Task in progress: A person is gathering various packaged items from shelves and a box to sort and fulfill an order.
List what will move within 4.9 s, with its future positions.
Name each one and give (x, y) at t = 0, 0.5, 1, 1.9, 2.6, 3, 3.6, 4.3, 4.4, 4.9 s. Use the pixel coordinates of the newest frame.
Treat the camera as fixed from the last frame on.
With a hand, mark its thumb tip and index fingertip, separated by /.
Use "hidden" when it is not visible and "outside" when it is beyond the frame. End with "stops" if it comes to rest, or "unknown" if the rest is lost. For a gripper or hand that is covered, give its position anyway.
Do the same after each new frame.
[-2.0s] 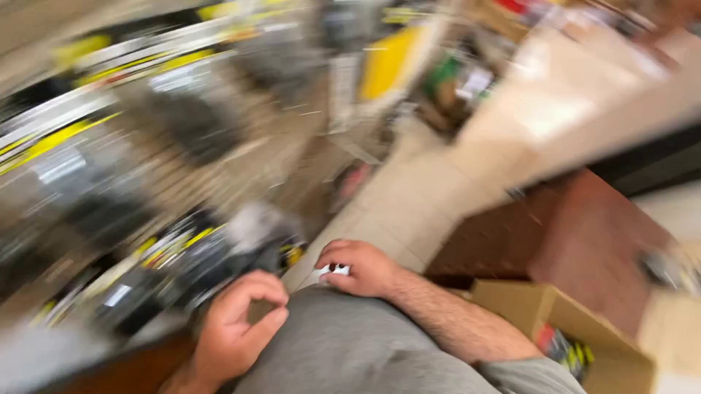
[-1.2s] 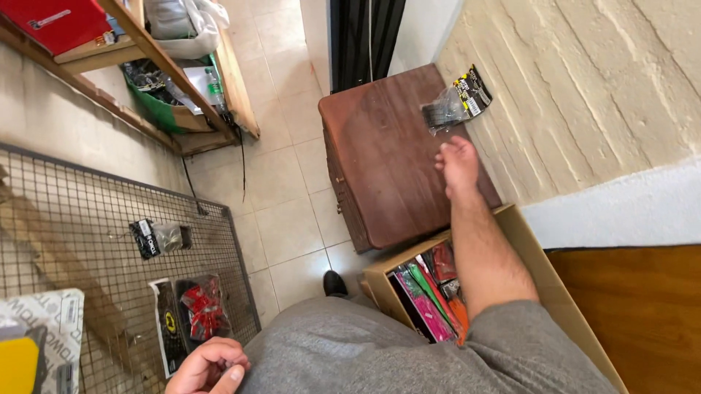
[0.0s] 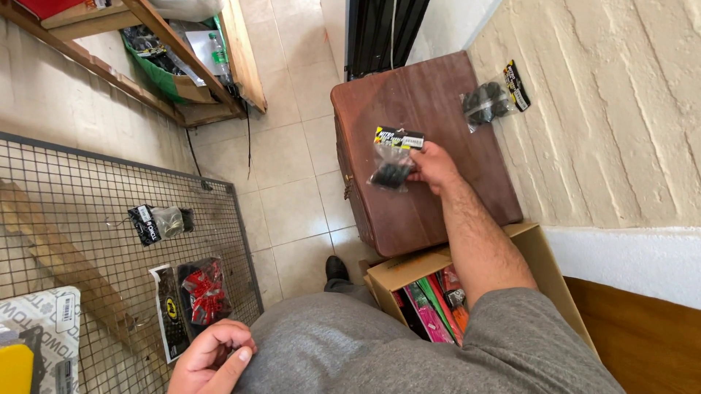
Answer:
Nitro drum rubber packet: (493, 98) (492, 100) (470, 97) outside outside outside outside outside outside outside
left hand: (248, 350)/(249, 341) (245, 347)/(246, 335) (236, 363)/(235, 355) outside outside outside outside outside outside outside
right hand: (410, 151)/(406, 148) (480, 125)/(493, 125) (458, 113)/(461, 120) outside outside outside outside outside outside outside

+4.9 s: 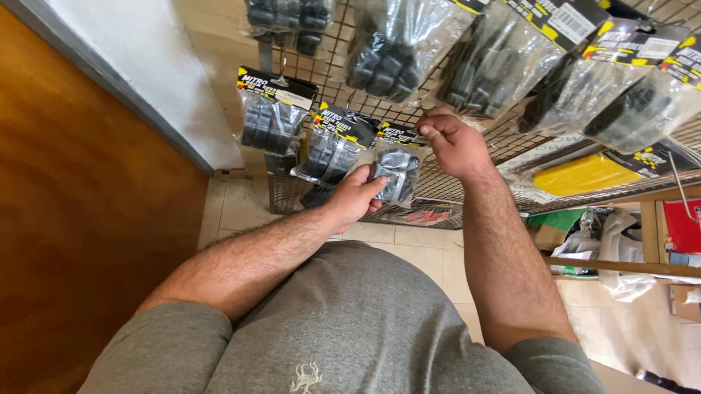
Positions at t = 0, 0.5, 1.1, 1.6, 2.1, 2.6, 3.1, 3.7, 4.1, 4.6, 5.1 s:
Nitro drum rubber packet: outside outside outside outside outside outside outside outside outside (593, 359) (514, 244)
Nitro drum rubber packet: (396, 165) (399, 166) (401, 168) (399, 169) (396, 163) (393, 139) stops
left hand: (384, 178)/(385, 178) (385, 175)/(386, 174) (378, 171)/(385, 167) (378, 171)/(380, 169) (383, 176)/(379, 177) (386, 196)/(371, 190) (427, 263)/(430, 262) (549, 330)/(543, 332) (575, 343)/(567, 344) (531, 300)/(540, 292) (493, 238)/(497, 235)
right hand: (421, 128)/(417, 128) (424, 136)/(415, 135) (446, 139)/(418, 136) (426, 139)/(419, 132) (419, 145)/(419, 129) (419, 170)/(426, 147) (434, 290)/(435, 281) outside outside (565, 368)/(590, 368) (491, 276)/(516, 251)

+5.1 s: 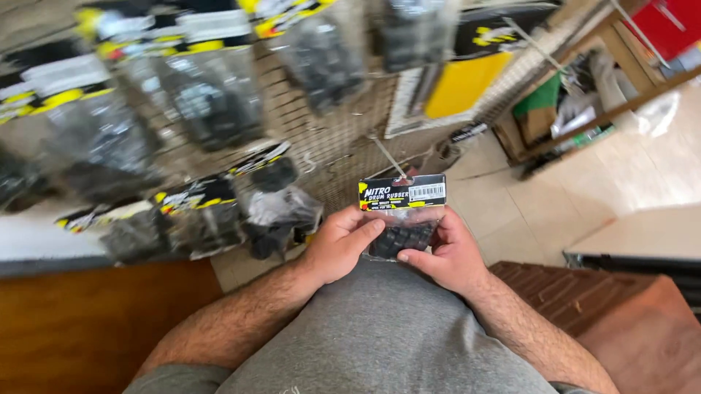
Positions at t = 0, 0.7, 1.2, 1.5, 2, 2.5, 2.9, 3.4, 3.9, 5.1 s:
Nitro drum rubber packet: (402, 216) (280, 203) (272, 183) (276, 181) (276, 170) (271, 169) hidden hidden hidden hidden
left hand: (380, 221)/(387, 214) (283, 224)/(285, 217) (283, 216)/(268, 195) (285, 220)/(261, 198) (298, 234)/(283, 212) (364, 267)/(372, 254) (455, 296)/(463, 295) outside outside outside
right hand: (401, 255)/(414, 216) (302, 180)/(301, 191) (293, 157)/(293, 169) (295, 158)/(293, 170) (307, 153)/(301, 160) (393, 254)/(391, 248) outside outside outside outside

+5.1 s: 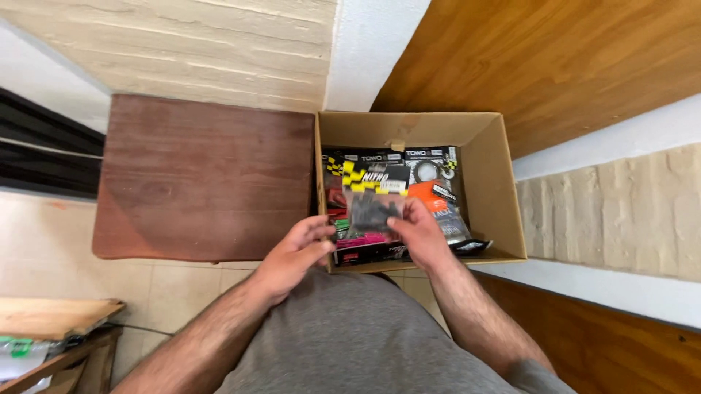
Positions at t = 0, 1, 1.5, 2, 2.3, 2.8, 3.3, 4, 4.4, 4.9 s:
checkered Nitro packet of black parts: (375, 198) (274, 184) (272, 184) (274, 195) stops
checkered Nitro packet of red parts: (334, 188) (334, 188) (348, 186) (361, 176) (340, 198) (266, 159) (266, 171) stops
black-topped Nitro packet of red parts: hidden hidden hidden (337, 179) (337, 179) (337, 179) (344, 180) (361, 185) (334, 223) (258, 142)
left hand: (327, 246)/(325, 219) (271, 196)/(259, 187) (260, 213)/(248, 202) (300, 225)/(296, 207) (324, 228)/(324, 210) (264, 172)/(258, 160) (265, 219)/(253, 206) (286, 264)/(282, 244) (325, 247)/(326, 226) (259, 154)/(245, 137)
right hand: (390, 219)/(398, 212) (367, 213)/(367, 200) (341, 198)/(347, 192) (372, 195)/(375, 189) (363, 229)/(360, 215) (381, 241)/(378, 226) (354, 187)/(368, 182) (370, 190)/(372, 181) (362, 246)/(358, 227) (383, 272)/(381, 253)

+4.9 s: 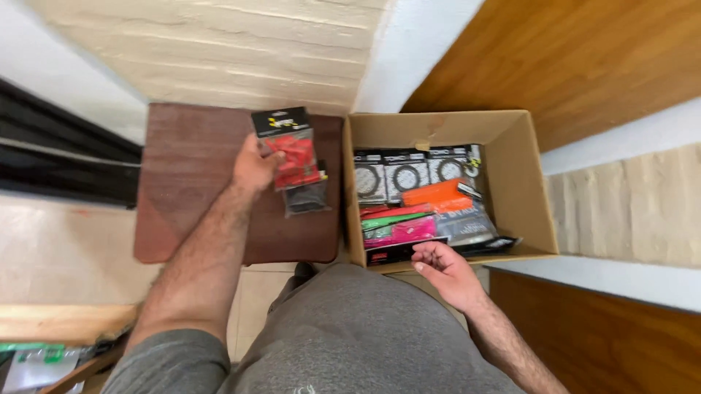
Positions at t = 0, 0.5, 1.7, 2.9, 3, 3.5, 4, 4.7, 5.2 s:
small Towo packet with metal ring: (468, 194) (468, 194) (471, 195) (429, 259) (429, 259) (407, 238) (267, 225) (205, 227) (201, 253)
small clear Nitro parts packet: (472, 166) (472, 166) (472, 166) (472, 166) (471, 166) (479, 167) (441, 202) (266, 215) (257, 196)
left hand: (288, 154)/(274, 138) (295, 155)/(267, 137) (455, 231)/(446, 195) (418, 266)/(416, 263) (418, 265)/(416, 262) (397, 246)/(396, 238) (263, 235)/(261, 230) (199, 242)/(200, 234) (198, 272)/(192, 261)
right hand: (419, 266)/(415, 247) (470, 225)/(473, 214) (485, 198)/(482, 194) (456, 179)/(490, 157) (453, 177)/(481, 160) (473, 178)/(480, 172) (461, 214)/(460, 195) (283, 222)/(273, 206) (276, 197)/(269, 171)

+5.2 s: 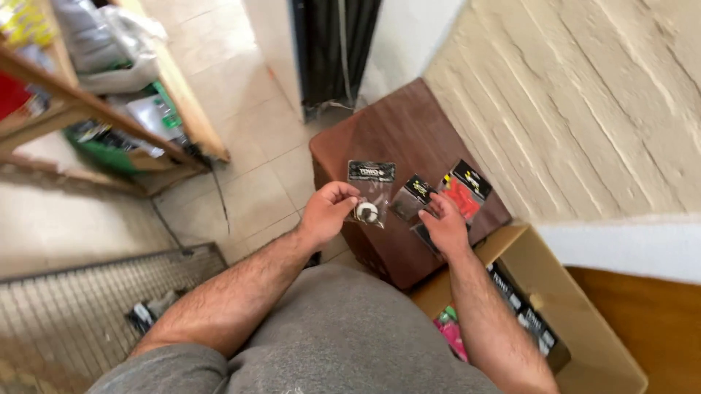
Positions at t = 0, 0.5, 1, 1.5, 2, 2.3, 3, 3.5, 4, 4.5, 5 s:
small Towo packet with metal ring: (369, 194) (358, 269) outside outside outside outside outside outside hidden hidden hidden
small clear Nitro parts packet: (411, 199) (415, 206) (415, 206) (415, 206) (415, 206) (415, 206) (415, 206) (415, 206) (415, 206) (415, 206) (391, 203)
left hand: (355, 201)/(359, 191) (343, 292)/(345, 284) outside outside outside outside outside outside outside outside outside
right hand: (421, 214)/(433, 194) (375, 264)/(367, 269) (319, 360)/(318, 360) outside outside outside outside outside (343, 375)/(343, 365) (401, 239)/(414, 213) (389, 223)/(389, 210)

